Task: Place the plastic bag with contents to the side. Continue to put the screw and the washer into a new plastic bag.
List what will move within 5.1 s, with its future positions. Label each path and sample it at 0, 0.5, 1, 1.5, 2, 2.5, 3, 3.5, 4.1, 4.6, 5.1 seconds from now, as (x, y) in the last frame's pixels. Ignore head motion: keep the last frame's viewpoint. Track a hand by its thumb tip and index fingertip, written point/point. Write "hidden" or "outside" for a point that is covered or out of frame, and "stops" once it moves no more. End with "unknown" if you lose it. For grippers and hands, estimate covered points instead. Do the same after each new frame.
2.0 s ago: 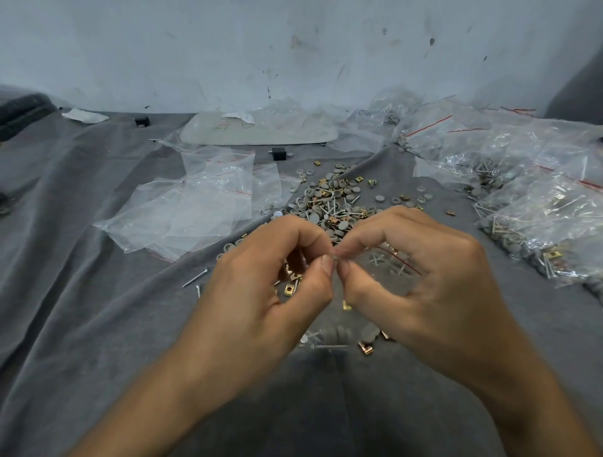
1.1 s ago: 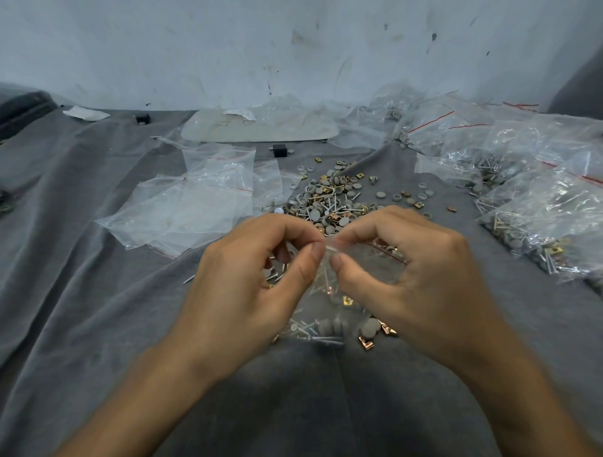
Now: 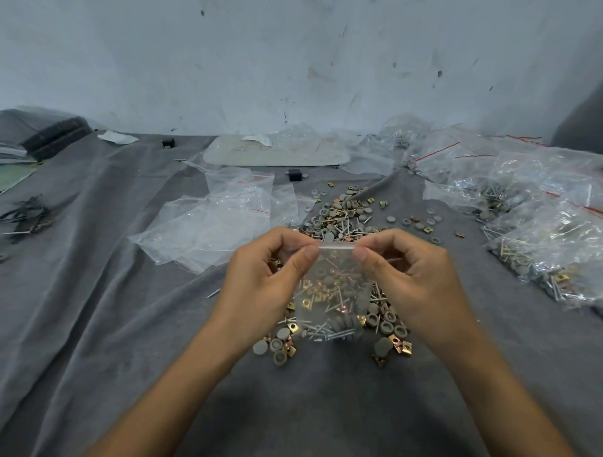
clear zip bag filled with hardware: (330, 294) (341, 278) (580, 260) (545, 229) stops
clear zip bag with red strip: (243, 204) (243, 204) (243, 204) (243, 204) (284, 189) (318, 218) (340, 226) (327, 246) (340, 235) (346, 253) (361, 275)
left hand: (316, 251)/(319, 249) (312, 242)/(307, 242) (229, 211)/(235, 245) (234, 245)/(222, 234) (271, 176)/(278, 190) (282, 220)/(289, 242) (361, 251)/(336, 217) (300, 229)/(312, 231) (298, 236)/(310, 240) (327, 264)/(334, 224) (348, 283)/(366, 284)
right hand: (356, 252)/(355, 250) (386, 245)/(383, 250) outside (525, 253)/(547, 229) (348, 239)/(345, 232) (362, 228)/(346, 232) (349, 236)/(351, 235) (341, 263)/(335, 235) (390, 221)/(374, 205) (377, 233)/(376, 210) (337, 313)/(328, 239)

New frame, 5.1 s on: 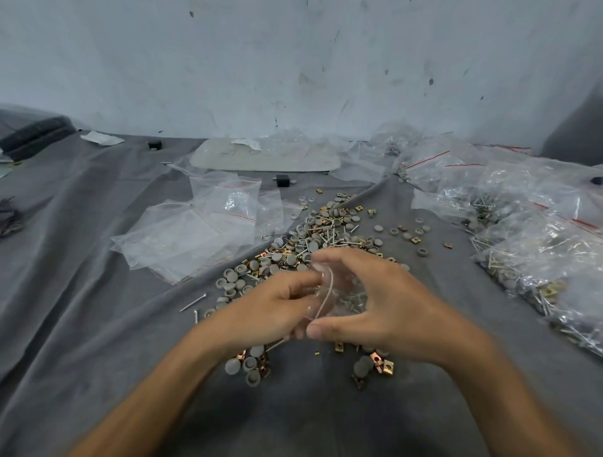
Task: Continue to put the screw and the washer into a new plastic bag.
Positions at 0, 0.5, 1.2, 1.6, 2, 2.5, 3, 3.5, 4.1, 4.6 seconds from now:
clear zip bag with red strip: (339, 292) (373, 274) (382, 267) (377, 269) (388, 268) (394, 276) (391, 276) (381, 276) (379, 275) (370, 280)
gray round washer: hidden hidden hidden hidden hidden hidden (222, 380) (253, 400) stops
left hand: (327, 299)/(347, 300) (278, 251)/(295, 252) (266, 382)/(260, 385) (305, 310)/(324, 281) (308, 244)/(312, 243) (337, 273)/(320, 273) (299, 248)/(310, 244) (346, 260)/(358, 254) (280, 270)/(285, 265) (259, 417)/(249, 381)
right hand: (311, 335)/(306, 252) (356, 283)/(355, 238) (370, 269)/(366, 240) (367, 268)/(363, 243) (375, 263)/(373, 234) (387, 258)/(383, 236) (380, 263)/(376, 239) (368, 269)/(365, 243) (369, 271)/(366, 247) (360, 281)/(355, 255)

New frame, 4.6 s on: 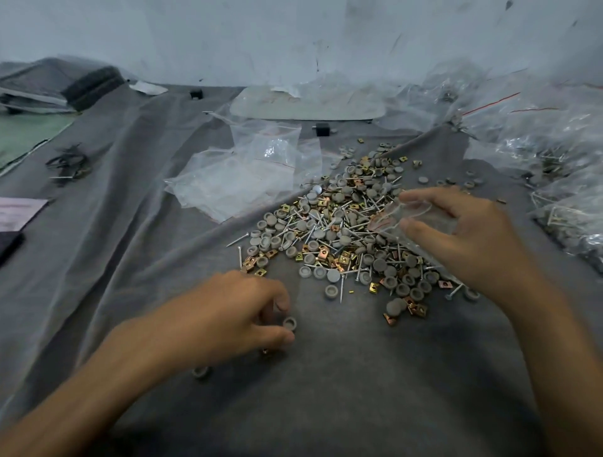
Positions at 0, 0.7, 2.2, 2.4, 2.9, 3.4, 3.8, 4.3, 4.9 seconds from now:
clear zip bag with red strip: (411, 226) (415, 229) (417, 227) (419, 227) (420, 228) (429, 223) (430, 221) (444, 216) (438, 222)
small bunch of silver screws: hidden hidden (357, 270) (353, 254) (382, 230) (397, 225) hidden hidden hidden
silver screw: hidden hidden hidden hidden hidden hidden hidden (374, 248) (414, 176)
left hand: (297, 336)/(289, 308) (298, 295)/(304, 288) (356, 264)/(350, 260) (348, 256)/(343, 252) (382, 230)/(371, 226) (395, 223)/(393, 221) (375, 235)/(370, 235) (378, 250)/(364, 257) (415, 184)/(415, 181)
right hand: (401, 225)/(397, 198) (405, 234)/(393, 203) (413, 235)/(402, 203) (412, 236)/(401, 203) (408, 237)/(394, 204) (409, 231)/(402, 198) (420, 223)/(416, 191) (444, 200)/(442, 165) (437, 201)/(436, 166)

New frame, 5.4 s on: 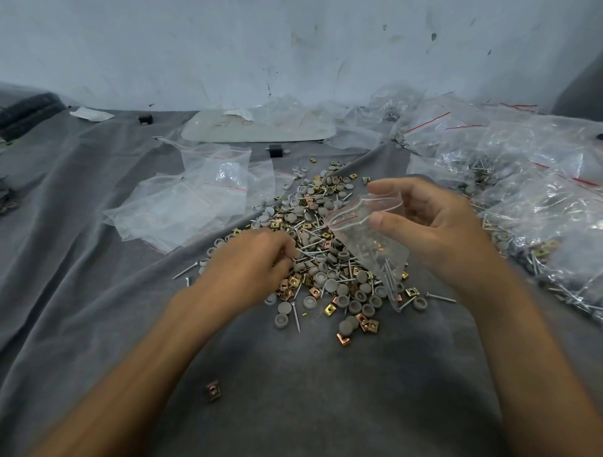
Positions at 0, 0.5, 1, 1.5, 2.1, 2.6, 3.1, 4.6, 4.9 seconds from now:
small bunch of silver screws: hidden hidden hidden (305, 231) (318, 189) (348, 210) hidden hidden hidden
left hand: (288, 258)/(292, 257) (315, 245)/(306, 241) (310, 254)/(303, 252) (303, 230)/(296, 238) (314, 190)/(309, 206) (345, 209)/(346, 215) (347, 160)/(347, 166) (351, 181)/(351, 177) (359, 191)/(358, 187)
right hand: (373, 215)/(370, 183) (372, 218)/(371, 187) (369, 219)/(368, 189) (370, 221)/(366, 189) (363, 224)/(361, 196) stops

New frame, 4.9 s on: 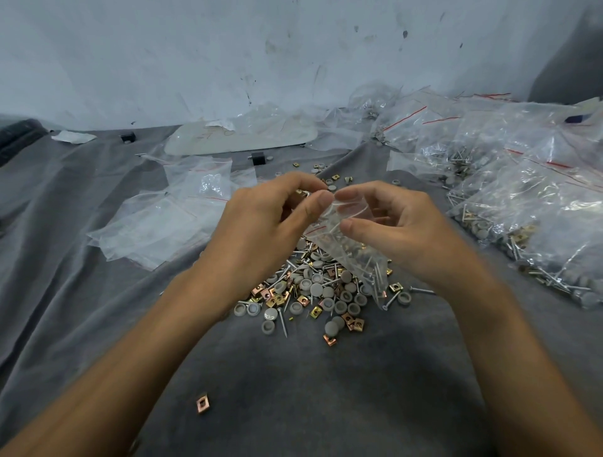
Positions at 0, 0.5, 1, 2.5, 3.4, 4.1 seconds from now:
clear zip bag with red strip: (351, 242) (346, 245) (337, 250) stops
left hand: (327, 194)/(328, 190) (176, 344)/(185, 338) outside/(131, 423) (311, 213)/(312, 200) (317, 292)/(326, 268) (293, 283)/(302, 269)
right hand: (339, 226)/(333, 198) (337, 229)/(331, 201) (331, 235)/(326, 205) stops

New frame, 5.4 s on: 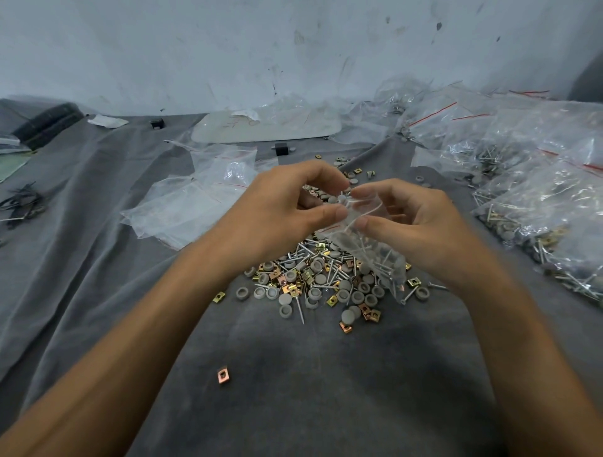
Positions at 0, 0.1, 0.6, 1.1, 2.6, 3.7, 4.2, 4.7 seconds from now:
clear zip bag with red strip: (367, 241) (366, 241) (368, 240) (371, 238) (368, 241) (381, 243) (379, 242) (370, 240)
left hand: (347, 209)/(348, 186) (331, 199)/(332, 186) (322, 261)/(314, 255) (315, 242)/(309, 240) (276, 261)/(266, 254) (366, 218)/(358, 219) (353, 218)/(352, 220) (234, 385)/(232, 354)
right hand: (354, 223)/(350, 193) (356, 222)/(350, 192) (355, 224)/(351, 196) (359, 225)/(356, 197) (357, 225)/(354, 198) (366, 216)/(364, 188) (366, 220)/(363, 188) (362, 222)/(359, 193)

